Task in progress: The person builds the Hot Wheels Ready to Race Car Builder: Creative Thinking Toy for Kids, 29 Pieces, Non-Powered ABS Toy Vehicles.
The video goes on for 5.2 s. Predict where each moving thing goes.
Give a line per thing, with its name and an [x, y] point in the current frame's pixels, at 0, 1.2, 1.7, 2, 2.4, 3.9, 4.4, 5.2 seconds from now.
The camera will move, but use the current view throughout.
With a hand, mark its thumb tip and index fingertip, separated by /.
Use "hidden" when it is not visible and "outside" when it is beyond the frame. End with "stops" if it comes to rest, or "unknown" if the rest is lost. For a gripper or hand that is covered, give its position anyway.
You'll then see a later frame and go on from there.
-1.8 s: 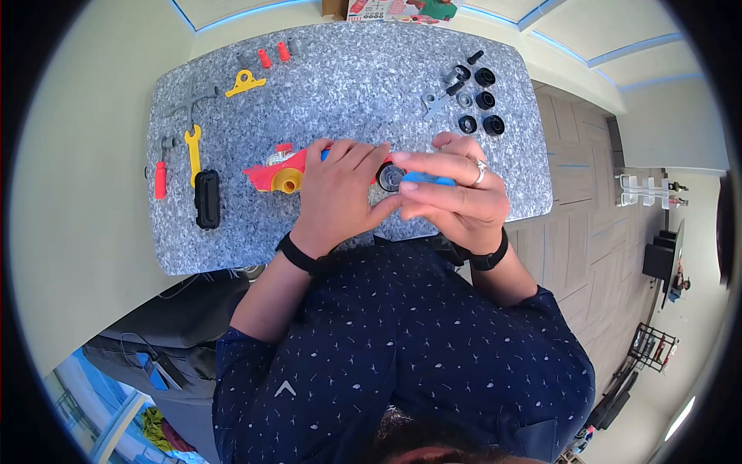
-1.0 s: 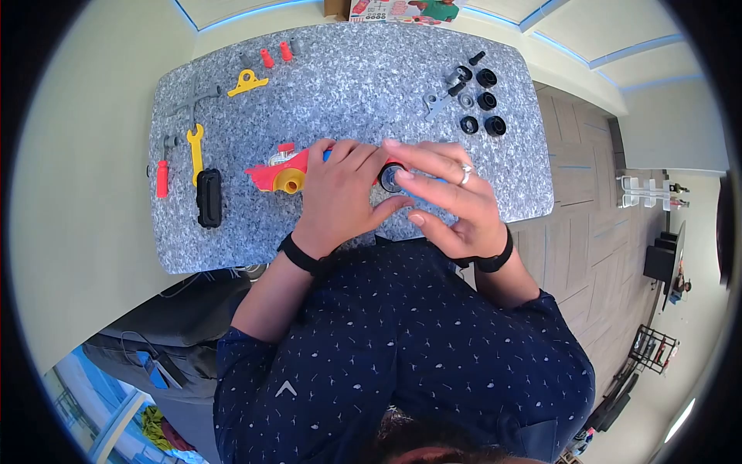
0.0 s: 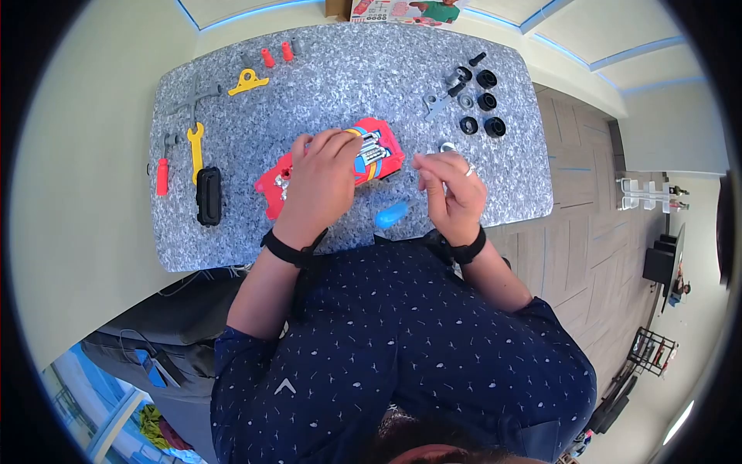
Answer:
red toy car: [333, 166] [352, 176] [353, 178] [353, 176] [352, 178] [342, 167] [349, 170] [344, 167]
blue-handled screwdriver: [392, 215] [420, 190] [414, 176] [420, 201] [466, 165] [452, 176] [482, 131] [354, 185]
black toy tire: [495, 128] [495, 128] [495, 128] [495, 128] [495, 128] [329, 209] [317, 201] [326, 191]
black hubcap ring: [468, 125] [468, 125] [468, 125] [468, 125] [468, 125] [468, 125] [469, 126] [319, 192]
gray toy screw: hidden hidden hidden hidden hidden [387, 122] [408, 147] [413, 146]
left hand: [349, 167]/[358, 143] [321, 235]/[306, 166] [327, 236]/[310, 170] [329, 236]/[309, 171] [331, 239]/[306, 167] [320, 230]/[307, 174] [300, 203]/[303, 156] [336, 215]/[314, 164]
right hand: [418, 174]/[415, 162] [399, 191]/[411, 183] [396, 173]/[408, 177] [397, 164]/[396, 179] [435, 159]/[445, 153] [415, 176]/[423, 153] [465, 138]/[471, 117] [335, 189]/[320, 177]

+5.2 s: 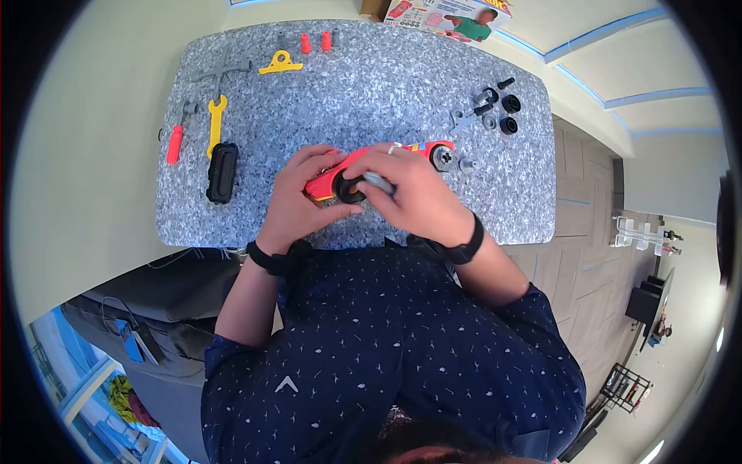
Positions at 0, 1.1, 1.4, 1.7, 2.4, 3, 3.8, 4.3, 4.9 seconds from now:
red toy car: [373, 166] [380, 168] [381, 169] [381, 167] [379, 163] [388, 165] [387, 176] [382, 182] [385, 182]
blue-handled screwdriver: [384, 186] [511, 162] [502, 126] [494, 106] [398, 184] [390, 228] [369, 193] [363, 178] [360, 180]
black toy screw: [482, 109] [482, 109] [482, 109] [493, 108] [352, 189] [357, 192] hidden hidden hidden
left hand: [356, 212]/[342, 158] [357, 218]/[343, 158] [354, 223]/[344, 155] [351, 223]/[339, 153] [355, 223]/[341, 154] [350, 227]/[352, 205] [356, 198]/[349, 177] [350, 198]/[348, 173] [347, 194]/[346, 151]
right hand: [364, 187]/[352, 172] [480, 143]/[474, 139] [494, 129]/[492, 113] [489, 121]/[495, 99] [363, 181]/[352, 170] [370, 247]/[352, 182] [368, 210]/[348, 178] [361, 211]/[350, 181] [350, 211]/[344, 168]

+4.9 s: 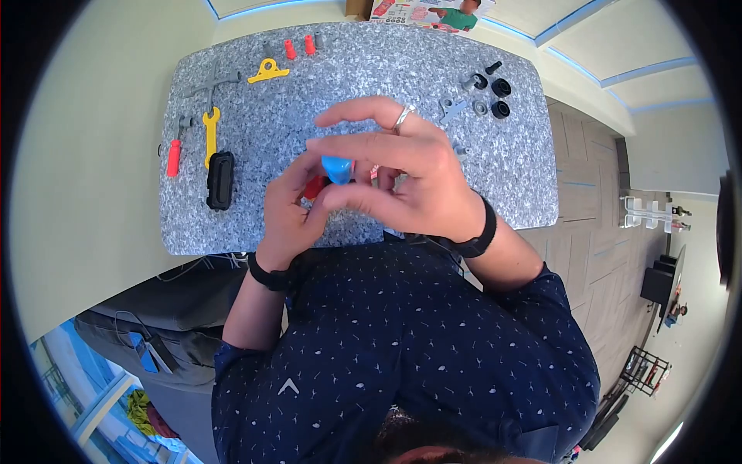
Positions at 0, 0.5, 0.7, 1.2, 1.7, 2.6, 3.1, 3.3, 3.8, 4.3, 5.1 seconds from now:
red toy car: [371, 173] [373, 171] [368, 172] [373, 160] [382, 165] [379, 140] [371, 130] [369, 130] [363, 143] [356, 142] [351, 140]
blue-handled screwdriver: [337, 169] [337, 170] [329, 170] [435, 123] [462, 192] [411, 222] [501, 117] [506, 99] [521, 94] [518, 105] [393, 204]
black toy tire: hidden hidden hidden [342, 183] hidden hidden hidden hidden hidden [387, 134] [383, 134]
black toy tire: [500, 109] [500, 109] [500, 109] [500, 109] [500, 109] [500, 109] [500, 109] [500, 109] [500, 109] [498, 100] [372, 211]
left hand: [336, 189]/[331, 147] [341, 186]/[332, 141] [336, 190]/[336, 159] [363, 197]/[352, 151] [356, 182]/[371, 141] [353, 142]/[368, 118] [352, 192]/[353, 125] [351, 192]/[345, 126] [335, 185]/[329, 135] [328, 189]/[323, 140] [326, 185]/[320, 141]
right hand: [332, 201]/[319, 159] [337, 190]/[321, 153] [333, 193]/[317, 160] [435, 118]/[436, 82] [459, 158]/[443, 158] [394, 236]/[387, 213] [485, 119]/[492, 103] [490, 102]/[497, 87] [504, 97]/[512, 90] [497, 103]/[498, 86] [376, 218]/[372, 183]

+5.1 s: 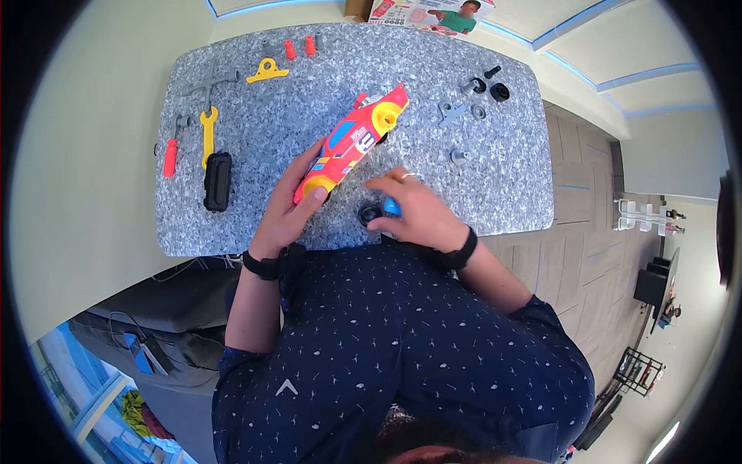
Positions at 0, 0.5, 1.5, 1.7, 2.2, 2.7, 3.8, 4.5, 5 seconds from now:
red toy car: [351, 144] [353, 147] [354, 164] [352, 165] [349, 167] [352, 167] [356, 164] stops
blue-handled screwdriver: [392, 208] [381, 216] [505, 97] [508, 92] [439, 161] [500, 147] [501, 132] [348, 206] [352, 210]
black toy tire: [371, 215] [357, 206] [308, 204] [303, 204] [302, 205] [303, 206] [318, 200] [320, 206] [321, 207]
black toy tire: [499, 92] [499, 92] [498, 90] [501, 88] [402, 151] [393, 154] [402, 145] [403, 148] [404, 150]
gray hubcap ring: [478, 113] [478, 113] [478, 113] [478, 113] [478, 113] [478, 113] [475, 120] [317, 206] [320, 207]
left hand: [327, 189]/[320, 143] [340, 204]/[323, 143] [325, 210]/[325, 155] [320, 209]/[321, 154] [320, 208]/[321, 156] [321, 208]/[321, 158] [330, 202]/[334, 155] [344, 219]/[338, 161] [345, 218]/[341, 159]
right hand: [374, 221]/[371, 187] [363, 223]/[350, 191] [490, 97]/[502, 80] [495, 96]/[501, 76] [405, 174]/[416, 149] [478, 142]/[484, 126] [474, 123]/[476, 109] [322, 214]/[317, 197] [327, 222]/[319, 200]

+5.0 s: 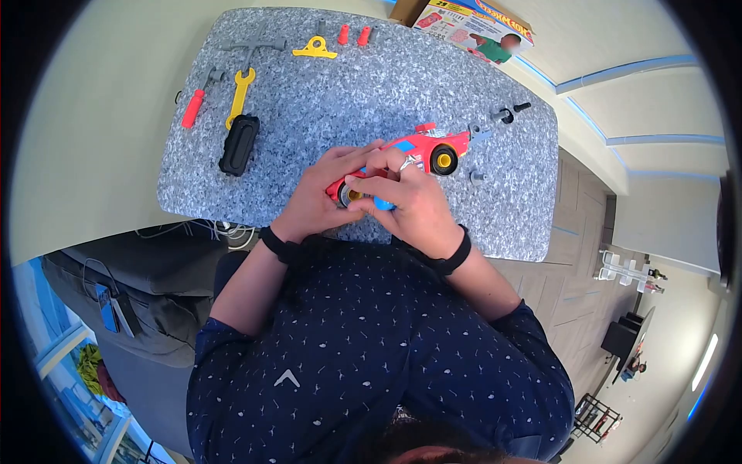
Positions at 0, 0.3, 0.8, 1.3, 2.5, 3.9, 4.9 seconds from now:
blue-handled screwdriver: [384, 203] [391, 205] [491, 210] [500, 133] [418, 197] [389, 191] hidden
gray toy screw: [496, 117] [496, 117] [496, 117] [496, 115] [354, 195] hidden hidden
right hand: [355, 210]/[354, 186] [357, 207]/[360, 185] [475, 201]/[485, 179] [486, 133]/[495, 110] [448, 208]/[383, 199] [364, 222]/[338, 189] [391, 218]/[385, 197]

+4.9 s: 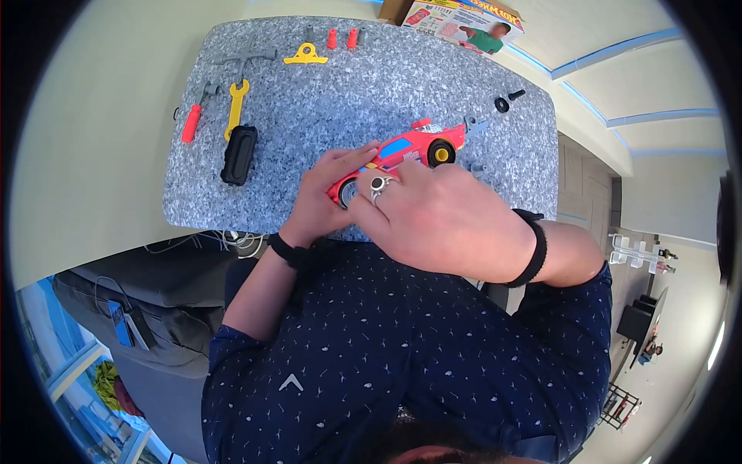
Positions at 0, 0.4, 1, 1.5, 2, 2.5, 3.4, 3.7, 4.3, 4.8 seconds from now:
red toy car: [394, 160] [395, 156] [378, 155] [369, 154] [376, 164] [373, 172] [369, 177] stops
blue-handled screwdriver: hidden hidden [496, 106] [459, 167] [507, 140] [508, 108] [434, 182] [436, 190] [522, 160] [514, 114]
black toy tire: [350, 194] [339, 187] [322, 176] [316, 174] [309, 172] [309, 190] stops
black toy tire: [441, 153] [440, 152] [421, 152] [408, 159] [408, 174] [409, 183] stops
gray hubcap ring: [350, 194] [339, 187] [322, 176] [315, 174] [308, 171] [307, 190] stops
black hubcap ring: [501, 104] [501, 104] [501, 104] [501, 104] [501, 104] [503, 104] [412, 185] stops
gray toy screw: hidden hidden [321, 176] [314, 174] [307, 172] [307, 191] stops
left hand: [374, 205]/[377, 151] [373, 204]/[378, 150] [343, 183]/[351, 143] [326, 176]/[348, 136] [391, 183]/[408, 145] [404, 197]/[407, 153] [411, 201]/[406, 159] stops
right hand: [388, 214]/[380, 194] [382, 209]/[378, 188] [485, 115]/[494, 100] [431, 178]/[435, 147] [481, 139]/[490, 121] [499, 110]/[505, 96] [414, 186]/[414, 163] [413, 203]/[412, 171] [499, 162]/[500, 147] [502, 116]/[509, 91]

